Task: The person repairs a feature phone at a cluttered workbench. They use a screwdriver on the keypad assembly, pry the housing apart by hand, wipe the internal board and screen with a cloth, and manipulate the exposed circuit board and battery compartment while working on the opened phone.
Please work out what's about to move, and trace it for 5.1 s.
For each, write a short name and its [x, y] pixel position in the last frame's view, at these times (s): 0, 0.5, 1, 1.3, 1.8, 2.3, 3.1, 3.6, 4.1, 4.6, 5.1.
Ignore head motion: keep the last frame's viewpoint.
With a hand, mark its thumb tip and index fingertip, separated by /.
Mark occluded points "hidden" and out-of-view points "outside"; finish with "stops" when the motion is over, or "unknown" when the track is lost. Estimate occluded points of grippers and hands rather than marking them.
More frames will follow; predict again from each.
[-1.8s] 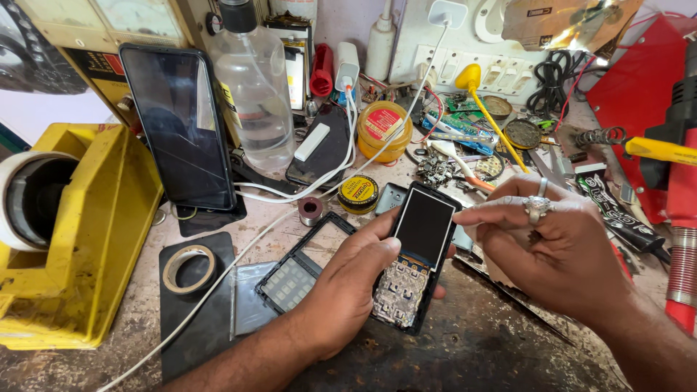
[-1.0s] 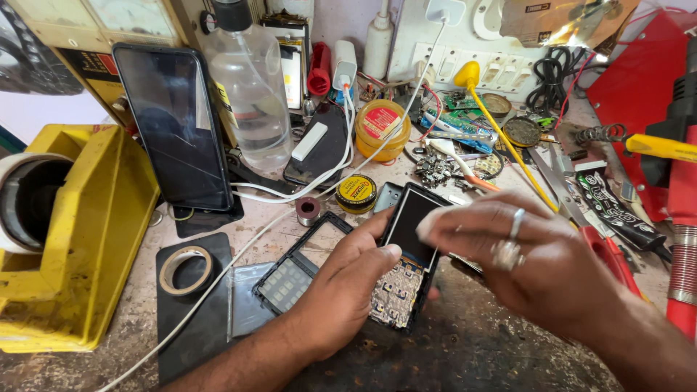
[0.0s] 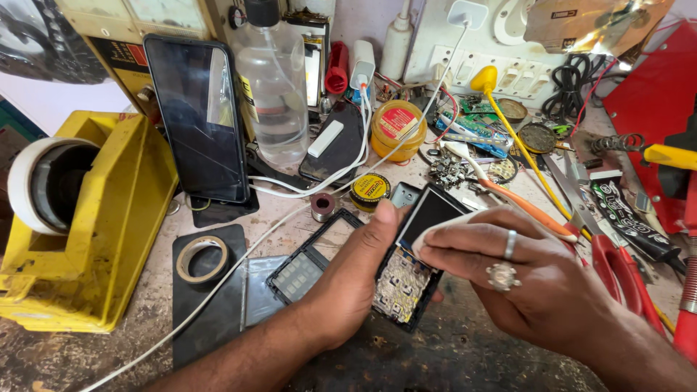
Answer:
white wiping cloth: [438, 231] [434, 224] [433, 222] [438, 222] [439, 217] [464, 218] [467, 215] [456, 218] [457, 219] [463, 217] [455, 221]
left hand: [379, 203]/[445, 227] [383, 211]/[445, 232] [376, 205]/[451, 231] [377, 208]/[459, 230] [371, 207]/[455, 231] [366, 205]/[450, 228] [394, 235]/[436, 216] [400, 237]/[441, 217] [396, 239]/[438, 220] [398, 238]/[438, 221] [404, 242]/[444, 229]
right hand: [469, 273]/[426, 258] [476, 273]/[421, 250] [467, 253]/[425, 243] [464, 262]/[424, 250] [471, 254]/[428, 240] [475, 253]/[444, 248] [490, 264]/[459, 259] [487, 247]/[452, 227] [487, 241]/[456, 228] [474, 240]/[452, 216] [472, 240]/[444, 211]

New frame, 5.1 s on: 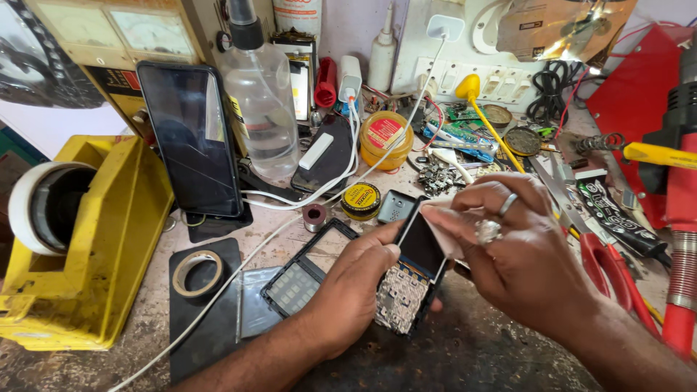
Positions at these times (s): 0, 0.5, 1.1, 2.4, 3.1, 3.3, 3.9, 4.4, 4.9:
feature phone circuit board with screen: [412, 270] [413, 272] [403, 258] [403, 258] [412, 268] stops
white wiping cloth: [440, 225] [446, 225] [438, 224] [455, 232] [456, 218] [459, 217] [468, 214] [435, 230] [438, 253]
black rear phone housing with battery compartment: [414, 272] [416, 274] [405, 261] [405, 261] [414, 271] stops
left hand: [393, 248]/[432, 234] [395, 252]/[434, 233] [377, 239]/[410, 216] [382, 237]/[421, 220] [391, 249]/[431, 226] [393, 246]/[435, 230] [384, 244]/[425, 223] [389, 248]/[430, 229] [388, 247]/[422, 222]
right hand: [457, 243]/[429, 216] [464, 243]/[429, 211] [460, 248]/[427, 231] [460, 247]/[438, 229] [473, 236]/[435, 213] [477, 236]/[444, 224] [482, 230]/[450, 218] [456, 254]/[430, 237] [462, 273]/[433, 266]

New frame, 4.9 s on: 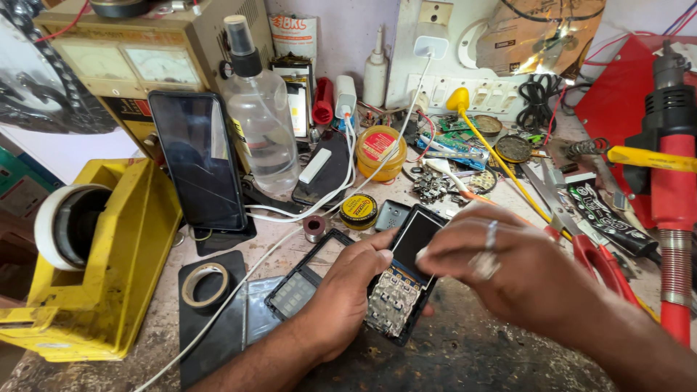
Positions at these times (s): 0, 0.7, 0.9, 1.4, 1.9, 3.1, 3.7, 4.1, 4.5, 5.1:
feature phone circuit board with screen: [405, 274] [409, 288] [409, 294] [400, 257] [409, 256] [398, 342] [308, 379] [339, 323] [396, 218] [430, 206]
white wiping cloth: [425, 256] [419, 272] [410, 265] [500, 213] hidden hidden [510, 207] stops
black front phone housing with keypad: [309, 278] [309, 278] [309, 278] [309, 278] [309, 278] [309, 278] [359, 211] [387, 173] [487, 161] [449, 171]
black rear phone housing with battery compartment: [407, 277] [411, 290] [411, 296] [402, 259] [410, 259] [399, 343] [310, 380] [342, 324] [395, 221] [426, 211]
left hand: [383, 254]/[416, 230] [387, 249]/[442, 251] [388, 248]/[438, 263] [372, 221]/[414, 209] [381, 233]/[417, 207] [358, 307]/[401, 293] [246, 378]/[299, 314] [286, 320]/[309, 258] [363, 197]/[360, 147] [416, 213]/[399, 149]
right hand: [453, 276]/[424, 269] [452, 284]/[420, 287] [459, 280]/[418, 277] [487, 217]/[482, 193] [472, 234]/[461, 210] [441, 241]/[427, 220] [315, 311]/[256, 285] [416, 142]/[417, 116] [502, 170]/[512, 156] [483, 205]/[463, 172]

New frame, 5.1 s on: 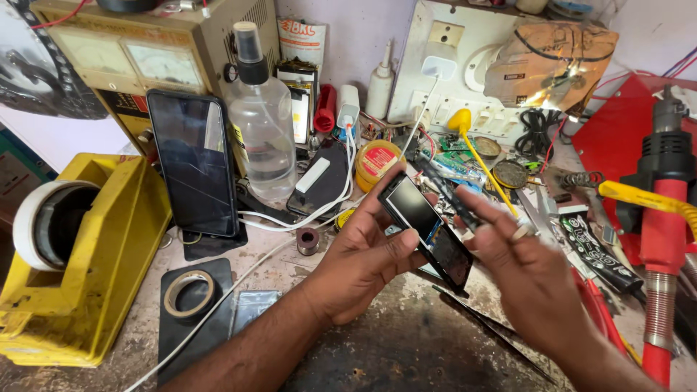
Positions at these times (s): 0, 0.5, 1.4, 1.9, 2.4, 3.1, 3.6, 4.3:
feature phone circuit board with screen: [427, 231] [419, 228] [414, 224] [415, 230] [415, 238] [425, 253] [436, 256] [441, 258]
black front phone housing with keypad: [449, 196] [428, 220] [422, 221] [420, 228] [421, 236] [422, 255] [432, 261] [436, 263]
black rear phone housing with battery compartment: [423, 235] [411, 232] [405, 229] [408, 232] [409, 239] [424, 251] [436, 252] [440, 254]
left hand: [414, 237]/[401, 169] [413, 236]/[398, 168] [412, 237]/[393, 162] [415, 241]/[392, 170] [418, 244]/[397, 172] [400, 221]/[398, 204] [418, 248]/[412, 190] [424, 258]/[413, 190]
right hand: [480, 234]/[462, 197] [436, 269]/[434, 219] [429, 282]/[428, 226] [437, 284]/[428, 227] [436, 289]/[430, 230] [465, 251]/[435, 234] [478, 271]/[440, 229] [471, 291]/[458, 236]

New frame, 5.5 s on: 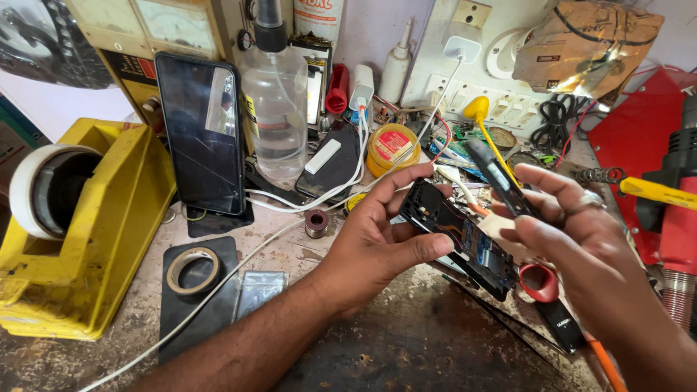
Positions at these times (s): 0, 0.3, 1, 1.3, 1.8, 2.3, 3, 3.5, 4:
feature phone circuit board with screen: [457, 237] [461, 234] [458, 233] [459, 234] [463, 231] [462, 236] [459, 239] [461, 242] [472, 243]
black front phone housing with keypad: [453, 248] [455, 246] [451, 243] [451, 242] [454, 240] [455, 242] [456, 239] [458, 241] [472, 236]
black rear phone housing with battery compartment: [499, 180] [490, 215] [478, 208] [471, 204] stops
left hand: [441, 244]/[429, 170] [444, 247]/[432, 165] [451, 263]/[441, 175] [459, 273]/[449, 183] [460, 268]/[446, 181] [462, 271]/[451, 180] [437, 246]/[450, 200] [449, 248]/[450, 202] [450, 250]/[459, 210]
right hand: [520, 223]/[512, 175] [492, 246]/[498, 198] [471, 277]/[474, 216] [463, 276]/[474, 224] [478, 271]/[490, 215] [466, 276]/[478, 216] [461, 278]/[481, 215] [455, 277]/[477, 216] [481, 260]/[481, 223]

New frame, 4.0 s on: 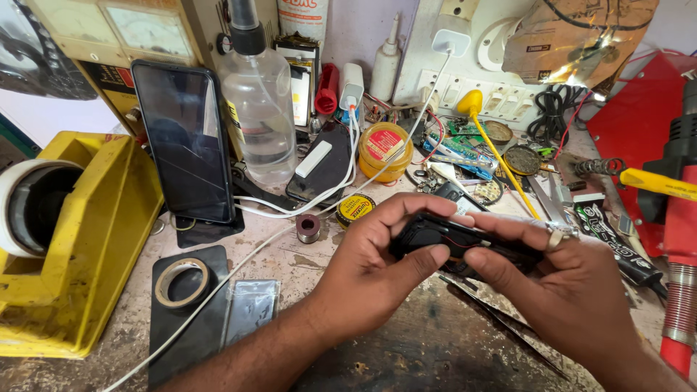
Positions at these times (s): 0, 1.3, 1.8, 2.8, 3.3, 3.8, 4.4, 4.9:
feature phone circuit board with screen: [466, 244] [464, 249] [477, 250] [459, 257] [454, 254] [460, 238] [470, 250] [464, 257]
black front phone housing with keypad: [466, 236] [464, 238] [480, 242] [459, 250] [455, 249] [458, 229] [470, 238] [464, 246]
left hand: [442, 253]/[450, 210] [455, 262]/[461, 226] [454, 268]/[467, 237] [457, 276]/[456, 247] [454, 265]/[463, 248] [451, 258]/[448, 240] [455, 269]/[455, 240] [451, 268]/[451, 245]
right hand: [477, 261]/[476, 222] [493, 268]/[486, 226] [499, 265]/[490, 236] [483, 265]/[470, 235] [483, 262]/[469, 238] [511, 227]/[493, 217] [497, 249]/[495, 227] [487, 259]/[476, 240]

